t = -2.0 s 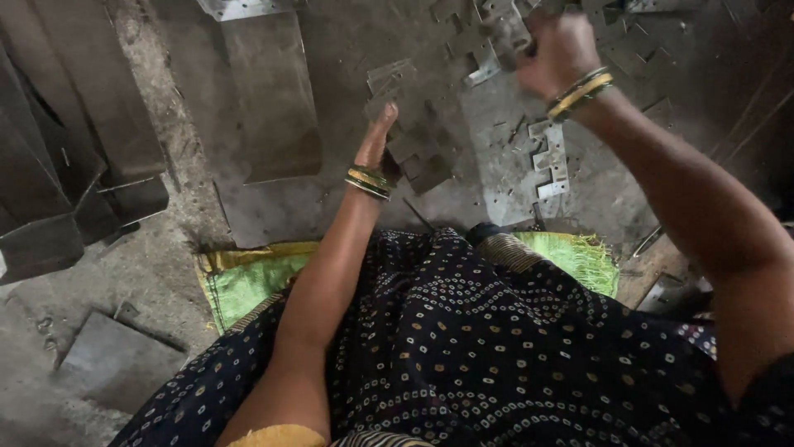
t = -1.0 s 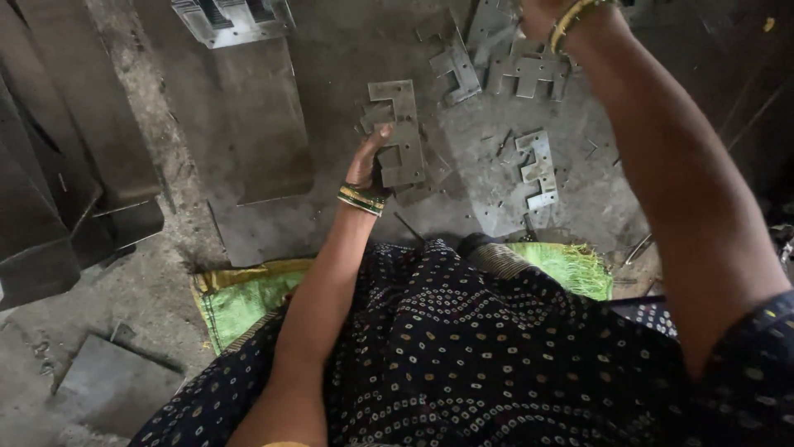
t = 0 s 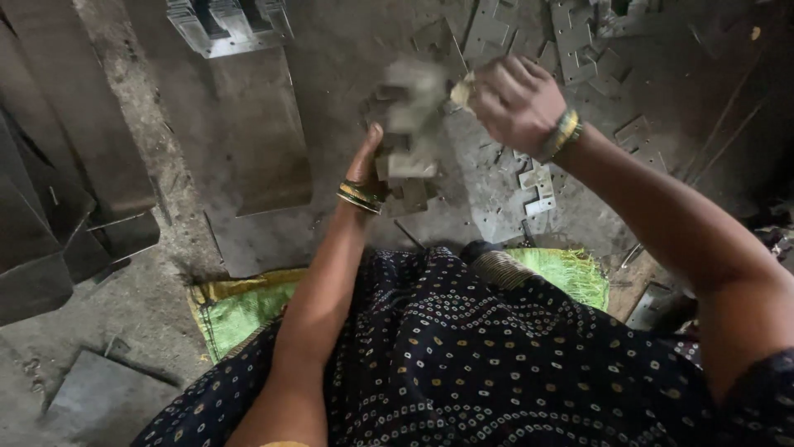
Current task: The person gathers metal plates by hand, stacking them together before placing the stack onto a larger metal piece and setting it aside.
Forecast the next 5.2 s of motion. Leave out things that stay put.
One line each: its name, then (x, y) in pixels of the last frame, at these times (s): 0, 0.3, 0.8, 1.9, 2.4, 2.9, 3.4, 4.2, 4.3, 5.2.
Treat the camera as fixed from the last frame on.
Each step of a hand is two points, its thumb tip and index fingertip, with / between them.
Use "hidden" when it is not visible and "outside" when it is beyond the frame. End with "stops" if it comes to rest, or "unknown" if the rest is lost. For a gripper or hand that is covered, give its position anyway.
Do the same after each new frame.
stack of notched metal plates: (404, 149) (393, 141) (394, 148) (381, 157) (379, 150) (374, 141) (396, 134) (399, 135) (403, 138) (352, 118)
left hand: (375, 124)/(400, 123) (376, 126)/(397, 123) (367, 122)/(397, 124) (360, 145)/(379, 135) (354, 137)/(373, 132) (368, 133)/(377, 130) (385, 157)/(391, 124) (333, 82)/(371, 74) (333, 85)/(376, 82) (303, 137)/(311, 87)
right hand: (480, 101)/(479, 91) (455, 91)/(475, 64) (490, 47)/(506, 6) unknown

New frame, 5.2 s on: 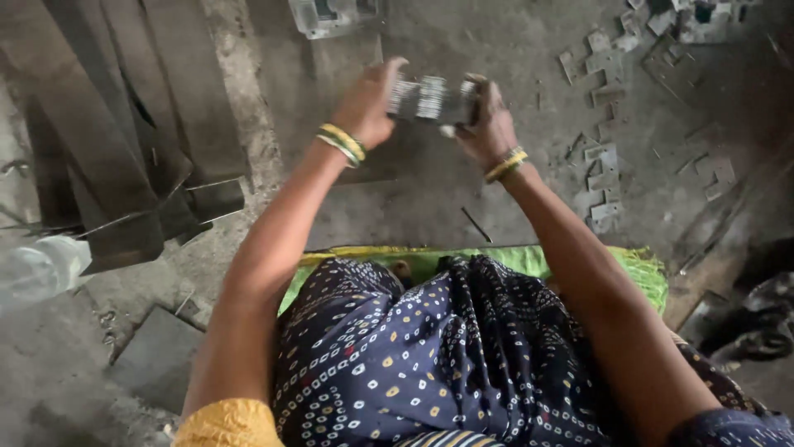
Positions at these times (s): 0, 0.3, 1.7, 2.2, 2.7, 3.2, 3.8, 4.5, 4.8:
stack of notched metal plates: (433, 99) (335, 66) hidden outside stops
small stack of notched metal plates: hidden hidden hidden hidden hidden hidden (583, 47) (629, 97) (603, 106)
notched metal plates, handful: hidden hidden (598, 100) (603, 94) (618, 93) (636, 86) (674, 140) (656, 142) (655, 141)
left hand: (383, 114)/(399, 63) (311, 101)/(265, 7) unknown
right hand: (449, 126)/(470, 78) (375, 93)/(383, 34) (575, 129)/(586, 102) (575, 135)/(584, 108) (615, 103)/(625, 85) (629, 77)/(634, 65) (697, 147)/(703, 126) (690, 144)/(691, 144) (681, 149)/(689, 159)

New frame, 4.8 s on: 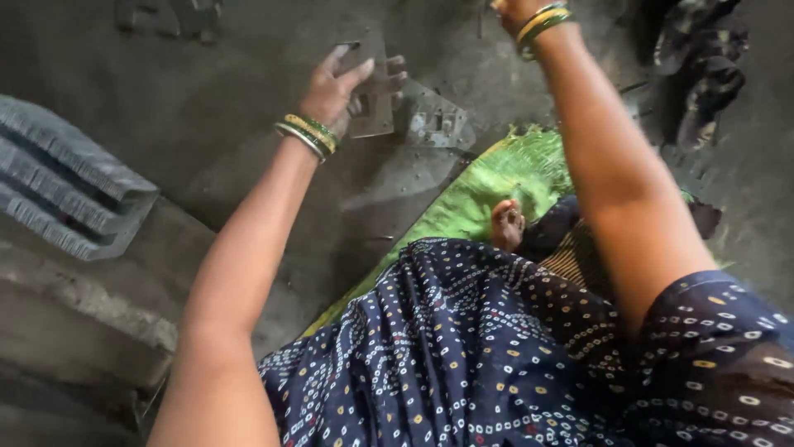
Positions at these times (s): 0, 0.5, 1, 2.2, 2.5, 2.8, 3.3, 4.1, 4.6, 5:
small stack of notched metal plates: (366, 84) (353, 78) (305, 79) (225, 122) (223, 113) (226, 112) (225, 112) (224, 110) (223, 104) (216, 102)
long metal tongs: (568, 4) (568, 4) (568, 4) outside outside outside outside outside outside outside
left hand: (367, 59)/(369, 44) (298, 31)/(329, 28) (302, 48)/(301, 41) (230, 141)/(215, 114) (232, 133)/(218, 106) (234, 131)/(220, 106) (235, 133)/(220, 109) (234, 130)/(219, 107) (233, 127)/(219, 103) (227, 127)/(210, 102)
right hand: (491, 7)/(507, 6) (452, 21)/(460, 11) outside (523, 18)/outside outside outside outside outside outside (420, 51)/outside

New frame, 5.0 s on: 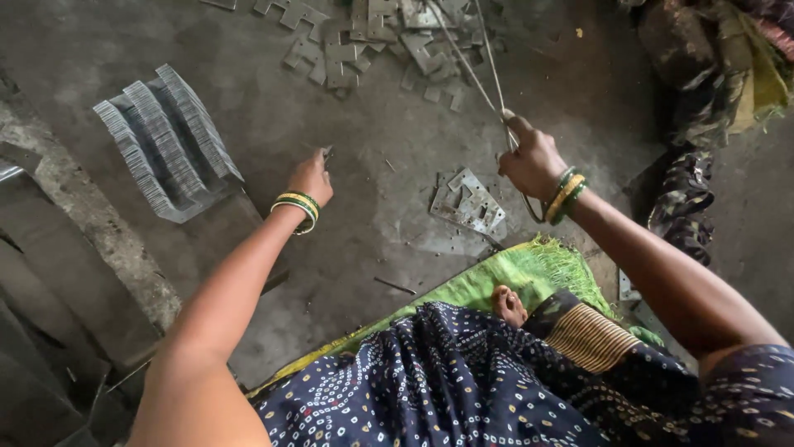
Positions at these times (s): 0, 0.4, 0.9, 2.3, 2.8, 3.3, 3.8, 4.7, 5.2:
small stack of notched metal plates: (328, 154) (320, 152) (321, 151) (299, 158) (297, 157) (301, 160) (303, 164) (311, 161) (302, 161)
long metal tongs: (494, 99) (518, 29) (497, 29) hidden (402, 33) outside (388, 71) (450, 54) (463, 94)
left hand: (327, 173)/(322, 153) (322, 173)/(318, 153) (321, 169)/(316, 148) (305, 177)/(298, 157) (300, 179)/(297, 156) (305, 180)/(297, 157) (307, 179)/(302, 163) (311, 181)/(305, 159) (305, 182)/(297, 160)
right hand: (511, 156)/(505, 111) (514, 67)/(525, 43) (512, 85)/(516, 58) outside (442, 60)/(434, 48) outside (437, 94)/(431, 78) (462, 93)/(464, 82) (508, 138)/(493, 114)

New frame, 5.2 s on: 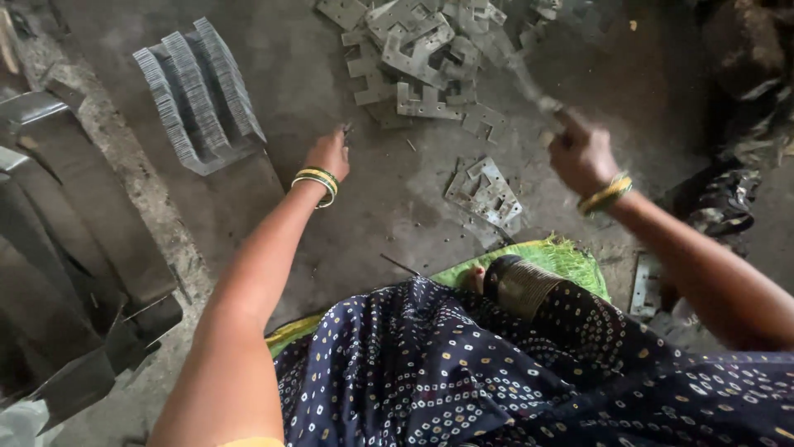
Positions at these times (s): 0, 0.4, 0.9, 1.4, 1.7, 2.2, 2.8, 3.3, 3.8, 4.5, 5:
small stack of notched metal plates: (346, 129) (353, 133) (354, 129) (354, 131) (353, 131) (339, 140) (369, 159) (386, 150) (381, 155) (374, 155) (366, 164)
long metal tongs: (527, 81) (565, 53) (543, 105) (626, 96) (625, 124) (627, 104) (548, 123) stops
left hand: (345, 150)/(341, 127) (351, 151)/(346, 127) (355, 148)/(350, 128) (356, 151)/(350, 128) (356, 150)/(349, 127) (353, 149)/(347, 140) (381, 139)/(379, 135) (382, 124)/(375, 124) (340, 129)/(358, 128) (329, 141)/(334, 135) (317, 142)/(338, 136)
right hand: (562, 135)/(551, 108) (564, 98)/(572, 78) (569, 187)/(571, 150) (622, 171)/(641, 145) (615, 212)/(630, 194) (611, 180)/(635, 153) (488, 46)/(468, 32) (452, 93)/(428, 73) (444, 128)/(427, 123) (453, 121)/(441, 105) (424, 130)/(420, 105)

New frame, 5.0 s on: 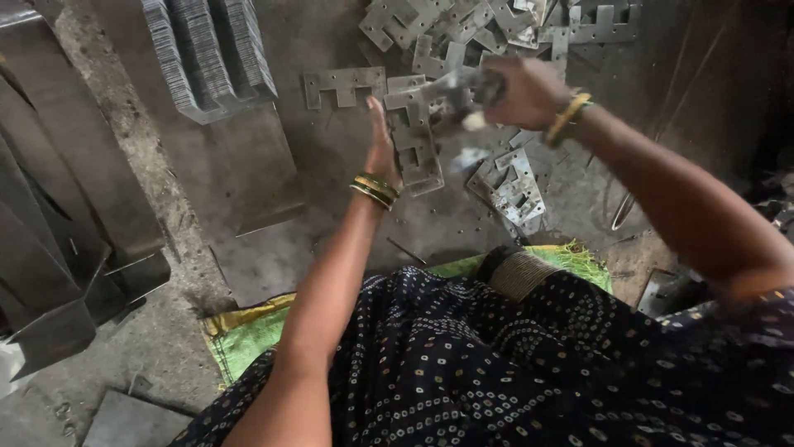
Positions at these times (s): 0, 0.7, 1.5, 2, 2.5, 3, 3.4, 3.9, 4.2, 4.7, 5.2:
small stack of notched metal plates: (413, 137) (398, 133) (374, 142) (384, 138) (378, 142) (379, 143) (362, 125) (370, 143) (374, 141) (387, 138) (386, 131)
left hand: (366, 105)/(385, 100) (357, 106)/(365, 103) (346, 111)/(380, 119) (359, 117)/(376, 114) (328, 109)/(357, 103) (331, 112)/(358, 110) (309, 112)/(317, 103) (313, 110)/(358, 101) (327, 119)/(335, 107) (342, 108)/(367, 103) (388, 126)/(369, 118)
right hand: (488, 106)/(487, 75) (469, 105)/(463, 80) (450, 24)/outside (451, 56)/(434, 21) (481, 9)/outside (531, 1)/outside (478, 99)/(465, 80) (420, 73)/(406, 43) (457, 72)/(441, 40) (489, 32)/(481, 12) (496, 52)/(486, 43)

